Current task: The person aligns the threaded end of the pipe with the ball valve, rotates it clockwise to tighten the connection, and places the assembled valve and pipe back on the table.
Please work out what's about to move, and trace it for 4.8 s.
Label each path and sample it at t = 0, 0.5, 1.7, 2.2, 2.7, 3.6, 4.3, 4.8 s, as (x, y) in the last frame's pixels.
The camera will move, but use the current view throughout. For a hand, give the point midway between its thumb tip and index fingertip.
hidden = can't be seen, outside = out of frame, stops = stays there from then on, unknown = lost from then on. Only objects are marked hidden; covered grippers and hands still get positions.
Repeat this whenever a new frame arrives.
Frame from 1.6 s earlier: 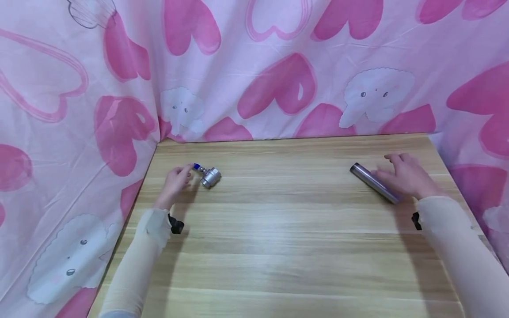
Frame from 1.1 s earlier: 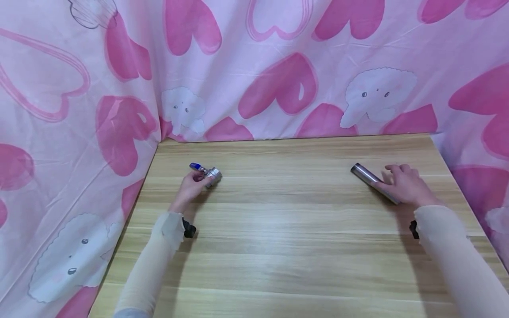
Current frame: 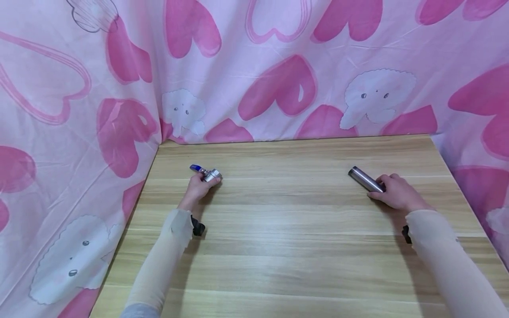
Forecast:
metal ball valve with blue handle: (210, 177) (210, 176) (212, 178) (209, 176) (209, 171) (224, 166) (234, 166) (238, 166)
threaded steel pipe: (373, 185) (373, 184) (373, 183) (371, 180) (368, 178) (359, 166) (350, 163) (342, 163)
left hand: (213, 178) (214, 178) (215, 180) (213, 175) (214, 169) (231, 164) (242, 165) (246, 165)
right hand: (375, 189) (376, 190) (375, 186) (373, 184) (376, 183) (368, 172) (359, 168) (352, 168)

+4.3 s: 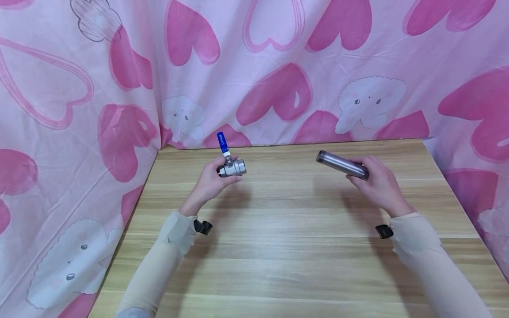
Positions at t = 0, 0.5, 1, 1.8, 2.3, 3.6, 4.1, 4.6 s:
metal ball valve with blue handle: (231, 168) (236, 168) (241, 169) (251, 169) (254, 170) stops
threaded steel pipe: (344, 165) (336, 165) (327, 167) (314, 170) (306, 172) (297, 173) stops
left hand: (239, 168) (244, 168) (250, 170) (258, 170) (262, 170) stops
right hand: (353, 170) (346, 170) (337, 169) (323, 172) (315, 173) (306, 175) (304, 175) (310, 176)

